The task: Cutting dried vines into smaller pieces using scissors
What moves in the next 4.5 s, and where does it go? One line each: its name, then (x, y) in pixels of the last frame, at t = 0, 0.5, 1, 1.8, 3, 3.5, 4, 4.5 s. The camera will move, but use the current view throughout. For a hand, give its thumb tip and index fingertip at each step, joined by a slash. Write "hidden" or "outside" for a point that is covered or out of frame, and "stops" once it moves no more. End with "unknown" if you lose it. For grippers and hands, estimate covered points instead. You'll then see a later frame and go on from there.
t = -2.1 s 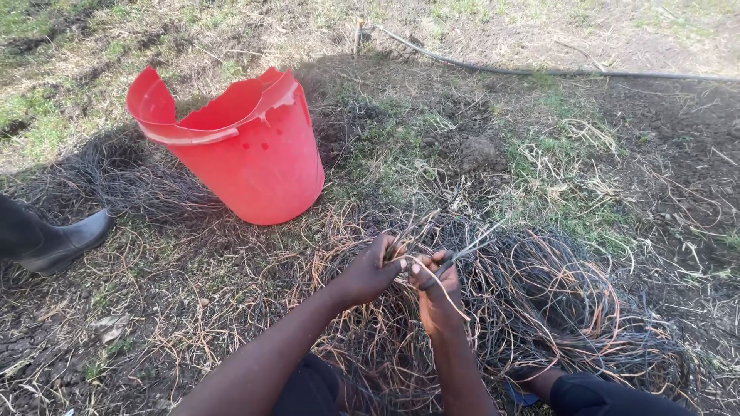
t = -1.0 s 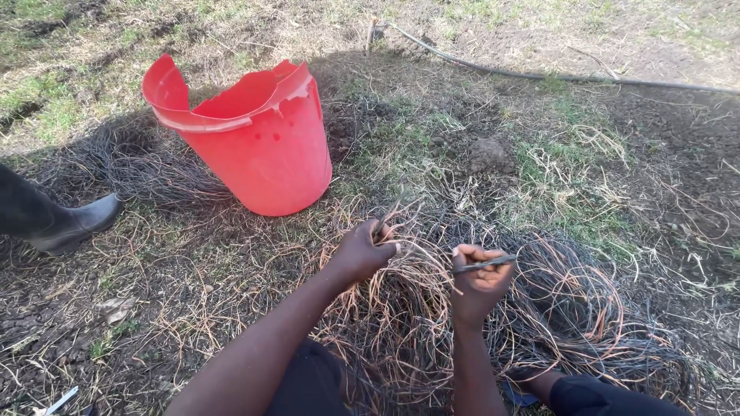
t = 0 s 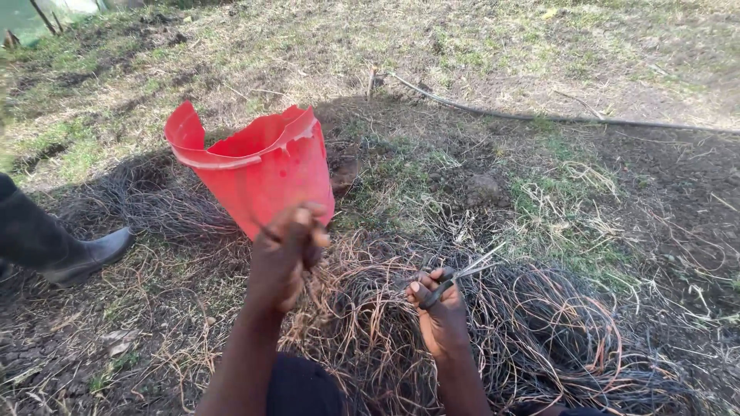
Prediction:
black-handled scissors: (456, 277) (444, 264) (473, 200) (439, 248) (432, 253) (404, 271) (404, 272) (441, 265)
small bunch of dried vines: (296, 237) (273, 234) (399, 217) (382, 236) (373, 242) (354, 239) (353, 231) (384, 254)
left hand: (307, 225)/(324, 220) (271, 224)/(280, 240) (422, 225)/(408, 252) (411, 236)/(401, 226) (400, 238)/(396, 243) (376, 233)/(374, 235) (376, 233)/(376, 236) (401, 267)/(400, 272)
right hand: (418, 292)/(434, 277) (409, 279)/(424, 266) (431, 211)/(459, 198) (405, 256)/(422, 248) (397, 263)/(420, 255) (376, 285)/(393, 273) (380, 286)/(393, 274) (413, 267)/(435, 258)

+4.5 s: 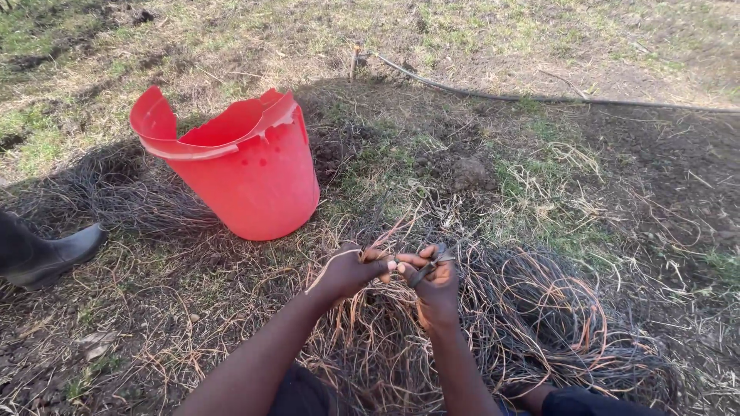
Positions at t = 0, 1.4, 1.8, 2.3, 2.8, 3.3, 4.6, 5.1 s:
black-handled scissors: (432, 263) (392, 275) (378, 282) (381, 279) (384, 278) (381, 277) (388, 276) (393, 280)
small bunch of dried vines: (372, 253) (347, 241) (341, 234) (352, 242) (348, 240) stops
left hand: (390, 267)/(389, 272) (363, 251)/(365, 249) (355, 248)/(359, 246) (361, 258)/(363, 257) (362, 256)/(365, 256) stops
right hand: (402, 266)/(426, 256) (376, 290)/(383, 291) (371, 316)/(378, 309) (368, 303)/(376, 305) (371, 297)/(378, 298) (370, 301)/(382, 306) (379, 306)/(390, 302) (391, 313)/(398, 307)

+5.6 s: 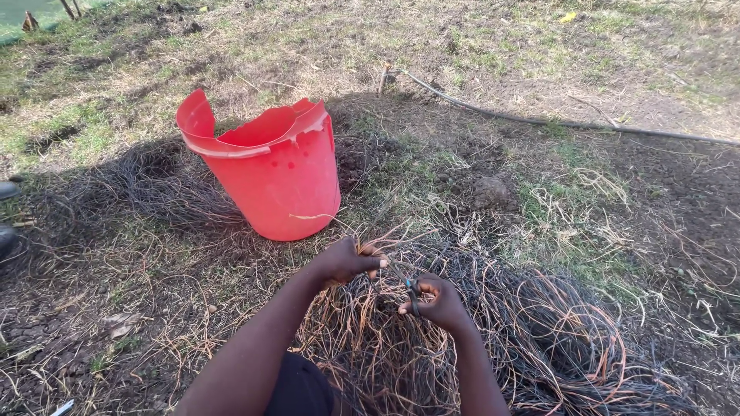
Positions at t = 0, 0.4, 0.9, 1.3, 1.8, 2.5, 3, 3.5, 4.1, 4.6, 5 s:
black-handled scissors: (409, 285) (409, 279) (402, 282) (399, 279) (399, 282) (401, 287) (398, 276) (440, 263) (456, 224) (432, 215) (447, 239)
small bunch of dried vines: (363, 248) (363, 248) (364, 246) (366, 248) (366, 247) (369, 250) (371, 249) (388, 255) (373, 237) (380, 229) (381, 212)
left hand: (383, 265)/(383, 265) (380, 265)/(378, 268) (379, 263)/(374, 270) (381, 268)/(373, 277) (380, 268)/(373, 278) (390, 266)/(398, 262) (389, 266)/(390, 269) (402, 274)/(389, 273) (390, 247)/(391, 250) (403, 238)/(406, 236) (392, 212)/(404, 224)
right hand: (401, 309)/(413, 304) (410, 295)/(423, 293) (401, 306)/(419, 298) (397, 309)/(415, 299) (391, 314)/(410, 303) (408, 319)/(403, 329) (407, 306)/(393, 313) (413, 270)/(425, 261) (428, 236)/(447, 223) (407, 222)/(425, 209) (407, 245)/(432, 239)

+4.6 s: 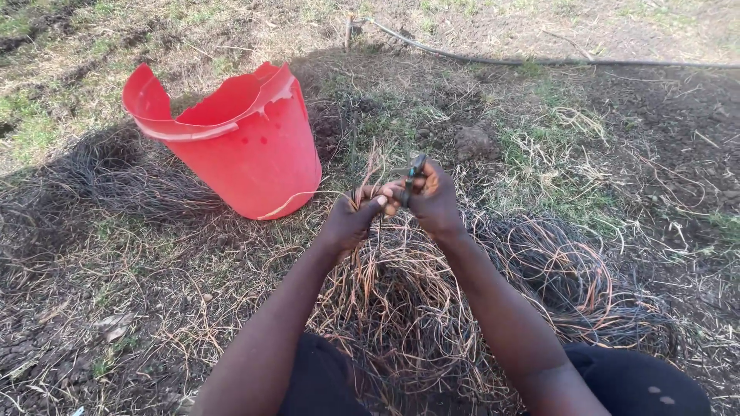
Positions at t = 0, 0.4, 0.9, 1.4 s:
black-handled scissors: (413, 176) (432, 200) (396, 264) (457, 217)
small bunch of dried vines: (361, 198) (359, 179) (235, 7) (289, 151)
left hand: (386, 203)/(389, 201) (371, 179)/(385, 189) outside (303, 116)/(324, 125)
right hand: (388, 186)/(406, 171) (391, 210)/(416, 201) (379, 274)/(398, 258) (433, 236)/(448, 222)

